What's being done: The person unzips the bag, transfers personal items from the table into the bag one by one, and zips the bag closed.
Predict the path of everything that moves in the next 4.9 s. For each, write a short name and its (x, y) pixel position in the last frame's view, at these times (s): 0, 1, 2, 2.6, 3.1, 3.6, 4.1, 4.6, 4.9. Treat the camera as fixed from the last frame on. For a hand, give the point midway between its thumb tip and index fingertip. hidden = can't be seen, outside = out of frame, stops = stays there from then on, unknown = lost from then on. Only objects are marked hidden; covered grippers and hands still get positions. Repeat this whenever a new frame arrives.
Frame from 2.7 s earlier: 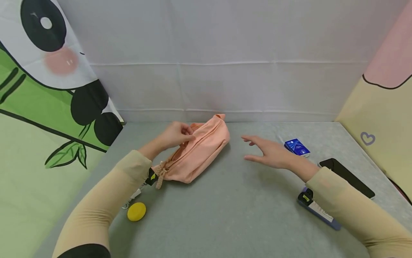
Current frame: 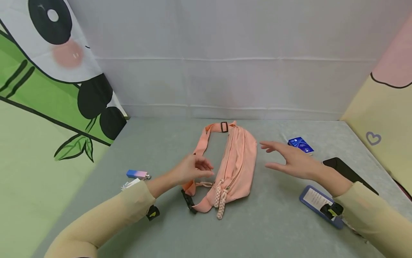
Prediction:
left hand: (208, 172) (211, 188) (209, 180) (208, 177) (210, 178) (210, 179) (212, 182) (214, 189) (216, 196)
right hand: (257, 153) (233, 160) (224, 165) (218, 173) (220, 173) (224, 162) (230, 150) (235, 132) (238, 124)

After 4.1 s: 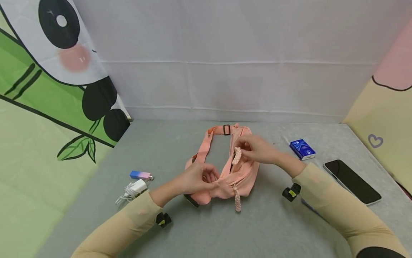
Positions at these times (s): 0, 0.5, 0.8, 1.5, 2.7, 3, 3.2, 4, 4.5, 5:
peach waist bag: (238, 166) (240, 168) (240, 169) (238, 172) (234, 176) stops
left hand: (213, 183) (215, 190) (217, 197) (218, 186) (219, 171) (219, 169) (220, 169) (220, 168) (218, 168) (214, 167)
right hand: (231, 151) (237, 133) (240, 126) (237, 126) (240, 128) (238, 131) (238, 135) (233, 156) (238, 159) (240, 163)

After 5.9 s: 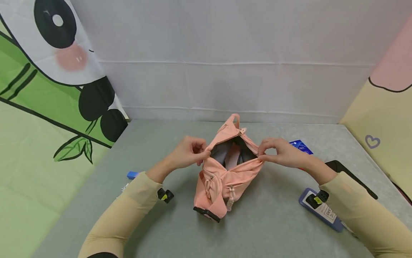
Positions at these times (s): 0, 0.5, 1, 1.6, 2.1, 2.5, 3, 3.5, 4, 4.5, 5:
blue tissue pack: (301, 148) (301, 148) (301, 148) (301, 148) (297, 149) (298, 149) (297, 148) (298, 144) (289, 135) (271, 132) (250, 139)
left hand: (202, 157) (208, 161) (209, 161) stops
right hand: (252, 160) (244, 163) (253, 150) (278, 147) (290, 146) (290, 147) (288, 149) (289, 143) (279, 134) (263, 132) (246, 138)

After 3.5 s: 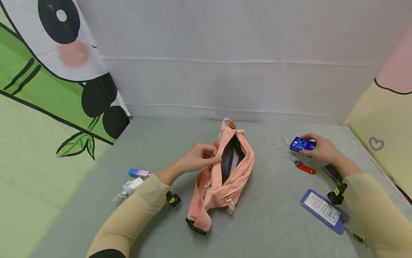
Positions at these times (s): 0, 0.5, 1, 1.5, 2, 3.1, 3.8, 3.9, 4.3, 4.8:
blue tissue pack: (303, 145) (293, 135) (274, 132) (254, 139) (243, 146) (230, 158) (233, 162) (233, 163) hidden hidden
right hand: (293, 144) (283, 135) (267, 132) (249, 138) (238, 145) (227, 152) (229, 154) (230, 154) (238, 146) (263, 148)

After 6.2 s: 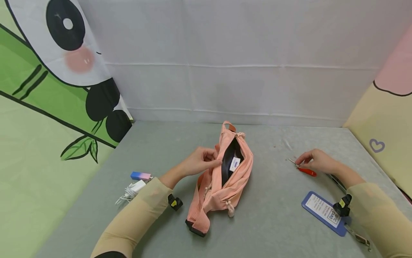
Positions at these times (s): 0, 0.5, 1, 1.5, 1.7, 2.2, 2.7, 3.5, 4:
keys with red tag: (303, 168) (303, 168) (292, 161) (277, 142) (267, 141) (248, 138) (239, 148) hidden hidden
right hand: (291, 166) (290, 165) (287, 156) (271, 139) (262, 135) (245, 134) (234, 143) (233, 146) (245, 145)

